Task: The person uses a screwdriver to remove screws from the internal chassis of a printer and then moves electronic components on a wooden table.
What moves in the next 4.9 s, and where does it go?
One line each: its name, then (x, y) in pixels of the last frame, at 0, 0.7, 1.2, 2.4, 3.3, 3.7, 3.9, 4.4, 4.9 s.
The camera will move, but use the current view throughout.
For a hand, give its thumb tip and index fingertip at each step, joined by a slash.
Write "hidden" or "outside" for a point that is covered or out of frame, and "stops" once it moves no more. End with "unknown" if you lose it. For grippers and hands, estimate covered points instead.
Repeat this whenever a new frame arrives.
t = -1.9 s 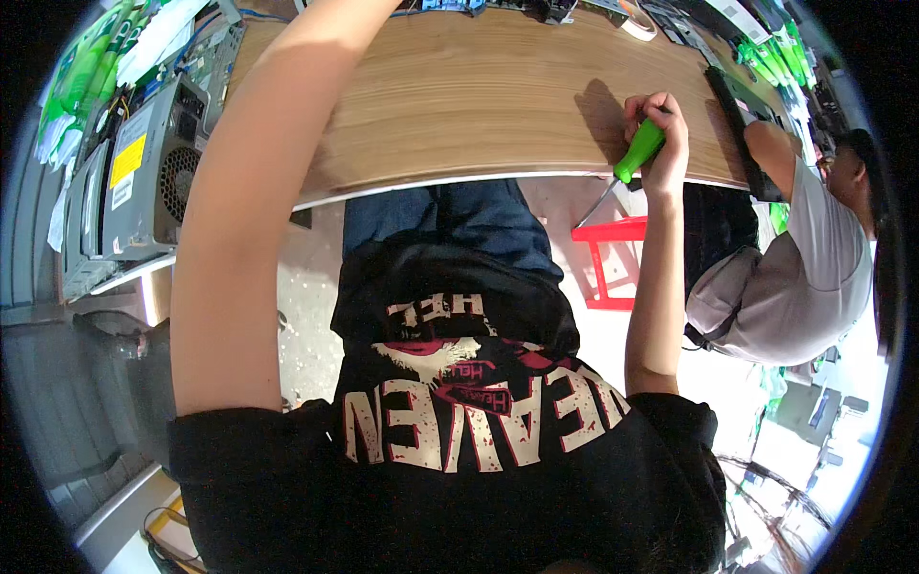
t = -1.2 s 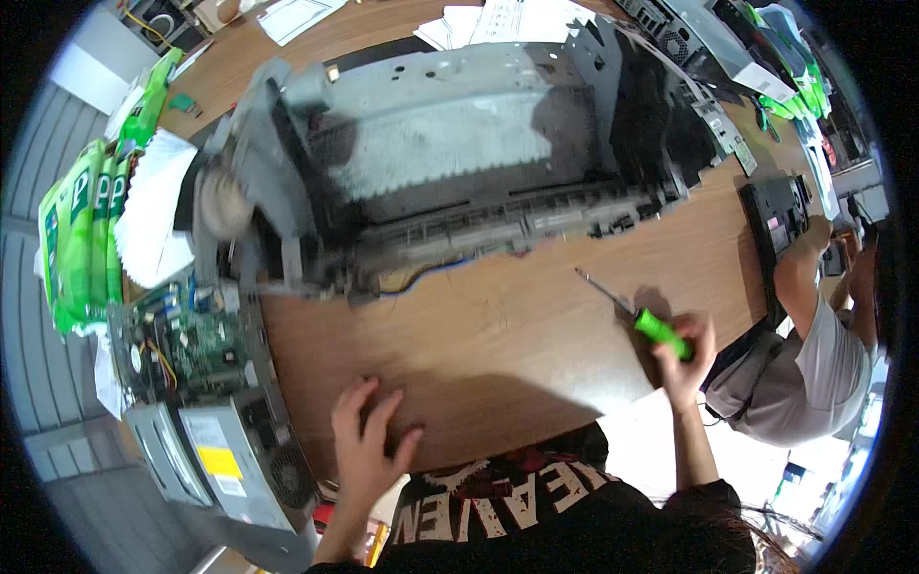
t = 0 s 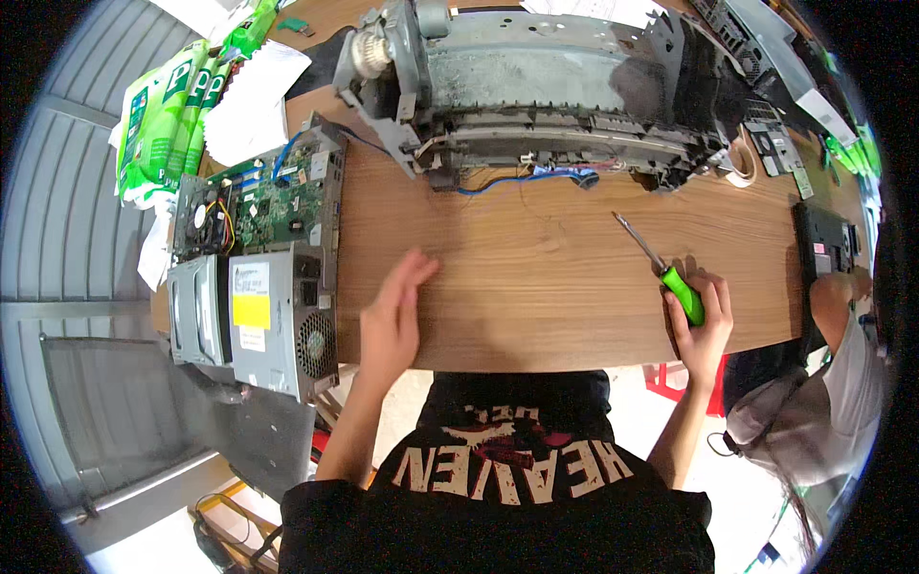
green-handled screwdriver: (676, 286) (680, 285) (720, 292) (714, 283) (721, 275) (718, 279) (729, 277) (752, 248) (743, 268)
left hand: (421, 290)/(419, 260) (523, 303)/(529, 258) (536, 289)/(545, 282) (577, 257)/(595, 242) (663, 124)/(664, 114) (673, 122)/(679, 118) (671, 117)/(686, 116) (704, 119)/(712, 114) (741, 209)/(724, 218)
right hand: (676, 296)/(692, 281) (677, 297)/(693, 286) (708, 304)/(727, 289) (703, 299)/(728, 269) (712, 292)/(732, 255) (736, 281)/(703, 249) (746, 276)/(717, 239) (742, 277)/(750, 228) (730, 285)/(760, 249)

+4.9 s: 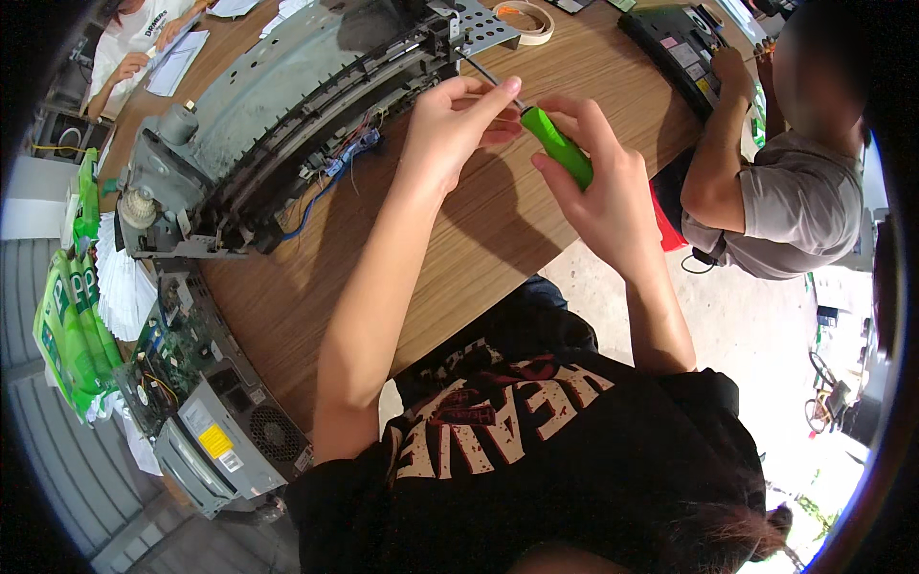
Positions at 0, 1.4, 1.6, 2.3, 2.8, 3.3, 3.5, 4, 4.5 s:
green-handled screwdriver: (547, 133) (553, 131) (550, 130) (547, 141) (554, 144) (553, 143) (552, 146) (591, 165) (584, 166)
left hand: (515, 82)/(511, 101) (500, 70)/(521, 75) (496, 72)/(506, 73) (490, 77)/(501, 76) (484, 78)/(503, 77) (449, 64)/(466, 63) (444, 61)/(461, 62) (449, 65)/(456, 62) (450, 74)/(455, 79)
right hand: (545, 158)/(552, 105) (569, 170)/(582, 137) (591, 152)/(583, 129) (552, 170)/(572, 139) (564, 175)/(568, 147) (561, 177)/(572, 149) (567, 185)/(566, 164) (590, 194)/(604, 172) (586, 194)/(598, 173)

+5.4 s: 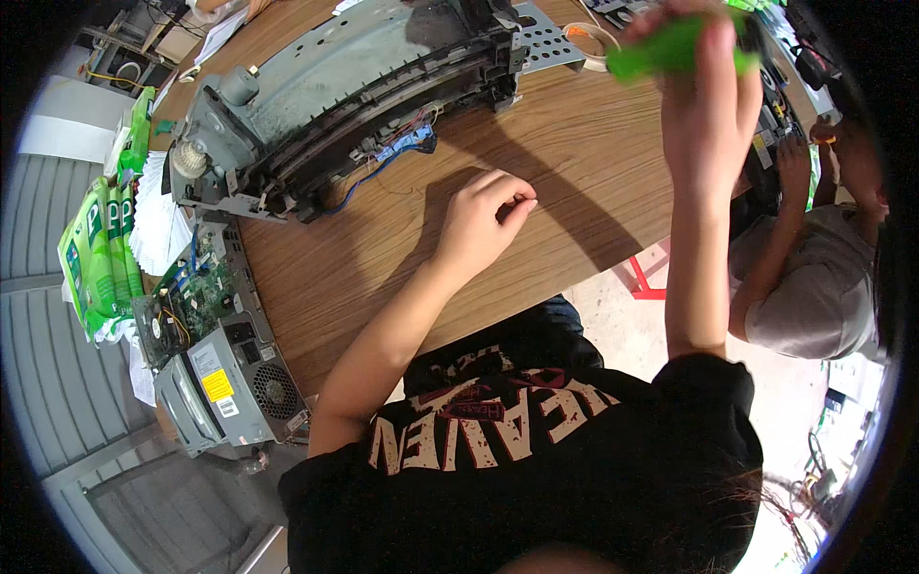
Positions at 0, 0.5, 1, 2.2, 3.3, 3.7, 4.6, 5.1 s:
green-handled screwdriver: (653, 53) (641, 28) (628, 5) (705, 245) (709, 328) (603, 304) (376, 297) (338, 295)
roll of masking tape: (589, 46) (589, 46) (589, 46) (589, 46) (631, 133) stops
left hand: (524, 203)/(522, 199) (540, 204)/(536, 201) (534, 205)/(539, 198) (576, 153)/(579, 140) (616, 135)/(635, 114) (532, 336)/(553, 305) (266, 239)/(240, 223) (277, 229)/(242, 209)
right hand: (706, 30)/(661, 9) outside (671, 18)/outside (710, 194)/(696, 198) (700, 302)/(707, 278) (697, 267)/(629, 249) (381, 290)/(366, 304) (337, 277)/(336, 307)

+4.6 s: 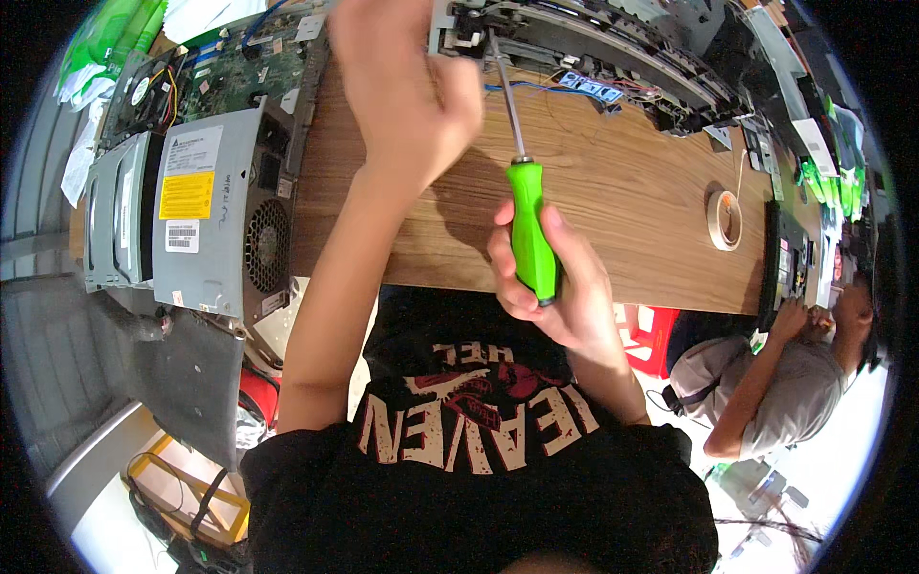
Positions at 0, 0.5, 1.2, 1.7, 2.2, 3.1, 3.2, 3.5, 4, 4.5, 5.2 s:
green-handled screwdriver: (528, 205) (502, 173) (497, 173) (494, 172) (486, 175) (475, 175) (472, 174) (475, 176) (473, 164) (466, 156) (462, 153)
left hand: (463, 43)/outside (435, 51)/outside (439, 58)/outside (448, 50)/(441, 8) (488, 59)/(512, 78) (484, 58)/(490, 76) (476, 54)/(492, 73) (472, 54)/(497, 70) (461, 49)/(498, 59) (485, 38)/(482, 63) (463, 32)/(483, 55)
right hand: (558, 203)/(494, 205) (526, 152)/(478, 183) unknown

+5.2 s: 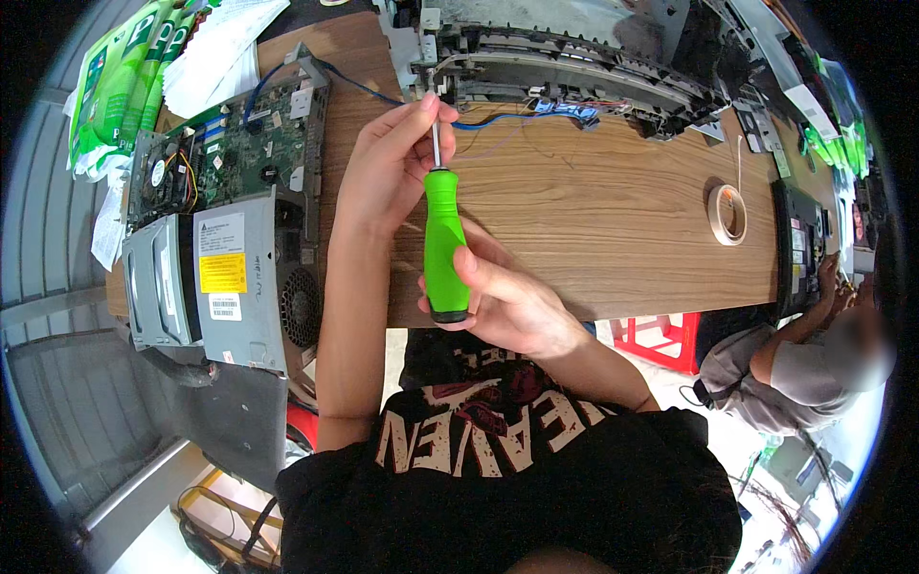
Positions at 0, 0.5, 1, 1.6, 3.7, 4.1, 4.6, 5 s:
green-handled screwdriver: (442, 214) (468, 209) (471, 209) (473, 206) (485, 207) (488, 236) (676, 302) (683, 362)
left hand: (427, 96)/(451, 112) (432, 96)/(465, 113) (441, 90)/(459, 106) (446, 89)/(460, 105) (424, 70)/(449, 78) (407, 78)/(429, 83) (656, 219)/(650, 219) (724, 213)/(724, 203)
right hand: (467, 243)/(409, 230) (514, 234)/(435, 237) (517, 222)/(447, 230) (493, 249)/(460, 227) (475, 252)/(467, 216) (479, 290)/(475, 227) (653, 339)/(656, 298) (664, 384)/(669, 352)

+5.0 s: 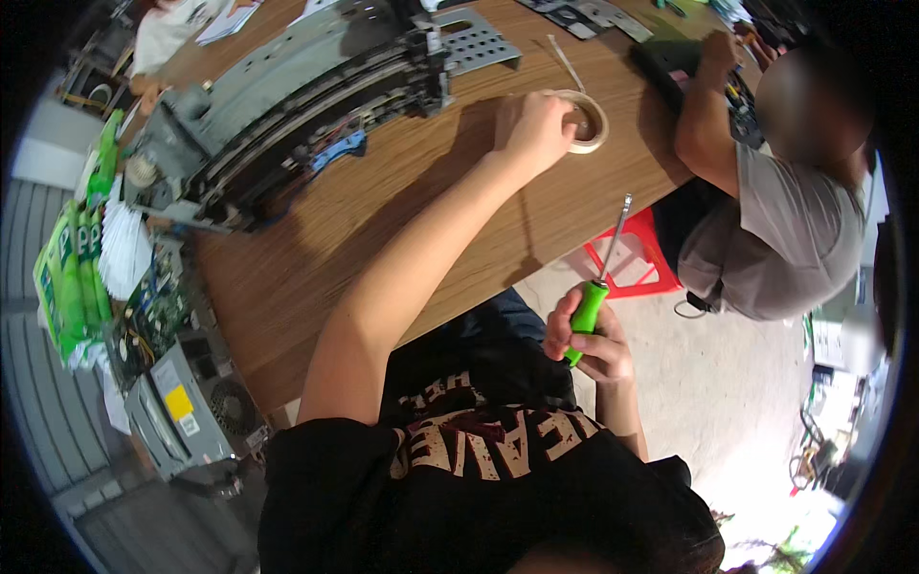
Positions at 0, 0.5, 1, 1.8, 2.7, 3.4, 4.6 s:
green-handled screwdriver: (589, 306) (538, 209) (518, 206) (522, 199) (335, 123) (280, 139) (214, 203)
gray printer chassis: (287, 103) (287, 103) (287, 103) (291, 115) (289, 108) (297, 99) (228, 135)
left hand: (568, 125)/(564, 115) (324, 84)/(317, 70) (343, 104)/(321, 80) (367, 115)/(334, 85) (146, 78)/(153, 83) (167, 110)/(171, 103) (76, 176)/(112, 152)
right hand: (574, 341)/(566, 305) (519, 230)/(514, 213) (492, 225)/(491, 211) (505, 210)/(502, 199) (333, 136)/(307, 106) (296, 137)/(287, 124) (222, 211)/(192, 183)

